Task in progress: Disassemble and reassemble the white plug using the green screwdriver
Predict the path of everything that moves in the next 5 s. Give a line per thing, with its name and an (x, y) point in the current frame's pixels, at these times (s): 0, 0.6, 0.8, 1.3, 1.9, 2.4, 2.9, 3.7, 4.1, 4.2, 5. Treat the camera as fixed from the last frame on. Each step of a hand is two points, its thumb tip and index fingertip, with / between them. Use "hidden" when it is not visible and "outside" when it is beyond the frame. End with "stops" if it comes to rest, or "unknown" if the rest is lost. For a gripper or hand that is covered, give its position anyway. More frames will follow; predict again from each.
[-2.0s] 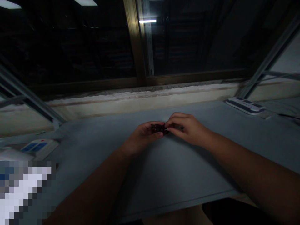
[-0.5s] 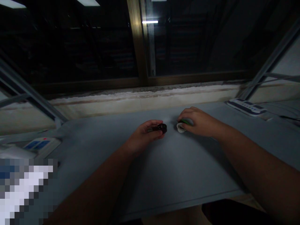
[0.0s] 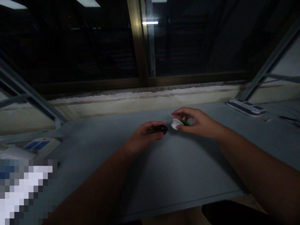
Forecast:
dark plug body: (159, 129) (161, 130) (161, 131) (160, 131) (160, 131) (159, 131) (156, 129) (156, 132) (153, 134) (153, 134) (155, 137)
white round socket piece: (177, 124) (171, 124) (170, 125) (170, 127) (169, 128) (170, 128) (165, 124) (162, 128) (160, 133) (160, 133) (163, 137)
green and black screwdriver: (187, 123) hidden hidden hidden hidden hidden hidden hidden (190, 128) (191, 128) (191, 109)
left hand: (165, 135)/(164, 124) (167, 138)/(166, 127) (168, 139)/(165, 127) (169, 140)/(166, 128) (169, 139)/(166, 128) (169, 139)/(166, 127) (167, 134)/(163, 119) (168, 135)/(166, 121) (166, 141)/(164, 129) (166, 141)/(163, 130) (166, 143)/(169, 134)
right hand: (177, 129)/(172, 117) (173, 127)/(168, 118) (171, 129)/(169, 120) (170, 131)/(169, 121) (169, 133)/(168, 123) (169, 136)/(165, 124) (166, 139)/(159, 119) (167, 141)/(163, 119) (184, 126)/(185, 120) (186, 128)/(186, 123) (191, 111)/(205, 84)

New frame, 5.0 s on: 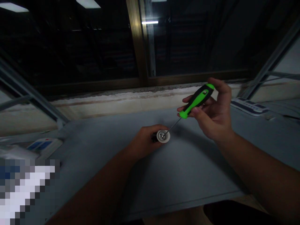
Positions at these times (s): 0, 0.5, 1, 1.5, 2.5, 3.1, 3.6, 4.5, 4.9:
green and black screwdriver: (191, 108) (188, 111) (187, 114) (185, 121) (182, 129) (185, 130) (184, 130) (181, 129) (178, 128)
left hand: (167, 142)/(170, 134) (169, 142)/(172, 132) (170, 143)/(172, 136) (169, 143)/(172, 138) (170, 145)/(174, 138) (170, 145)/(174, 138) (171, 145)/(175, 137) (170, 145)/(171, 143) (169, 145)/(171, 141)
right hand: (191, 110)/(205, 83) (188, 116)/(203, 92) (185, 124)/(204, 98) (180, 135)/(208, 109) (181, 143)/(194, 129) (192, 145)/(202, 134) (194, 143)/(195, 133) (186, 139)/(192, 131) (185, 139)/(189, 131)

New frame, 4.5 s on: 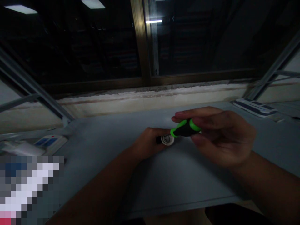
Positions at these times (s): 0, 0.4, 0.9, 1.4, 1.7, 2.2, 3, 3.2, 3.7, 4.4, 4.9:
green and black screwdriver: (183, 129) (181, 128) (182, 129) (181, 130) (182, 129) (181, 130) (183, 127) (180, 127) (180, 127) (187, 121) (190, 117)
left hand: (171, 145)/(173, 143) (171, 145)/(173, 141) (171, 146)/(173, 143) (172, 146)/(175, 139) (171, 146)/(176, 139) (172, 146)/(175, 141) (172, 147)/(175, 141) (172, 146)/(173, 143) (172, 146)/(176, 140) (170, 147)/(177, 139) (170, 147)/(180, 139)
right hand: (188, 140)/(195, 131) (187, 139)/(191, 131) (186, 140)/(192, 133) (184, 139)/(197, 139) (188, 139)/(199, 136) (186, 140)/(197, 135) (184, 139)/(199, 131) (182, 139)/(193, 130) (185, 138)/(195, 127) (181, 134)/(206, 109) (184, 128)/(209, 102)

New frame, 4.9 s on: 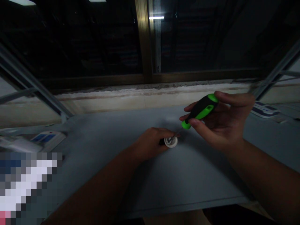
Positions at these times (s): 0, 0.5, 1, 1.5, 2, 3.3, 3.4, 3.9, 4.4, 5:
green and black screwdriver: (196, 114) (195, 115) (195, 117) (195, 123) (197, 135) (194, 140) (193, 141) (194, 143) (194, 141) (192, 143)
left hand: (171, 146)/(182, 138) (172, 147)/(182, 138) (173, 146)/(183, 140) (173, 146)/(179, 144) (173, 147)/(179, 144) (172, 147)/(179, 139) stops
right hand: (189, 126)/(220, 99) (189, 127)/(218, 101) (188, 130)/(219, 102) (183, 140)/(205, 115) (188, 155)/(209, 142) (211, 161)/(213, 152) (210, 159)/(208, 149) (197, 158)/(208, 155) (196, 163)/(214, 156) (207, 159)/(207, 153)

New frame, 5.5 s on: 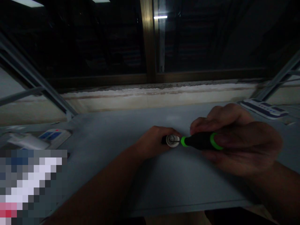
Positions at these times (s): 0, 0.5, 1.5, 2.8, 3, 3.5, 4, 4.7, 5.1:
dark plug body: (165, 140) (164, 140) (164, 140) (170, 133) (169, 133) (170, 137) (170, 138) (172, 141) (173, 142)
white round socket piece: (173, 141) (173, 141) (173, 141) (171, 139) (170, 140) (173, 145) (174, 145) (176, 148) (177, 149)
green and black screwdriver: (197, 141) (200, 143) (204, 127) (193, 123) (193, 124) (190, 131) (189, 132) (216, 114) (217, 113)
left hand: (175, 147)/(181, 141) (175, 147)/(181, 140) (176, 145)/(180, 139) (173, 143)/(172, 130) (171, 142)/(172, 133) (173, 147)/(175, 136) (174, 147)/(175, 136) (173, 151)/(183, 141) (174, 152)/(185, 142)
right hand: (199, 157)/(216, 151) (200, 164)/(221, 160) (196, 141)/(237, 117) (191, 127)/(191, 128) (190, 128)/(191, 129) (182, 136)/(180, 137) (182, 138)/(179, 138) (227, 86)/(224, 100) (241, 76)/(229, 97)

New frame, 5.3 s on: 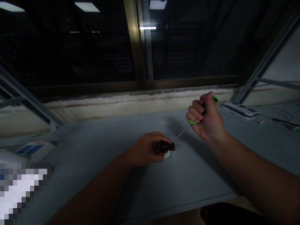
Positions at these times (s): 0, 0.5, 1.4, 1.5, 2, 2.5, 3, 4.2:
dark plug body: (163, 147) (164, 147) (164, 147) (164, 147) (164, 148) (172, 160) (180, 178) (183, 178)
white round socket piece: (167, 154) (167, 154) (167, 154) (167, 154) (167, 154) (174, 169) (183, 186) hidden
green and black screwdriver: (196, 119) (196, 118) (191, 116) (188, 115) (177, 117) (193, 129) (232, 156) (234, 164)
left hand: (163, 157)/(174, 146) (164, 157)/(174, 147) (164, 157)/(174, 147) (164, 157)/(174, 147) (164, 157)/(173, 148) (173, 171)/(182, 163) (177, 191)/(191, 177) (186, 185)/(189, 176)
right hand: (210, 89)/(203, 107) (208, 93)/(203, 102) (210, 106)/(201, 91) (202, 108)/(195, 89) (185, 106)/(177, 95) (194, 128)/(198, 106) (208, 157)/(240, 129) (233, 156)/(248, 140)

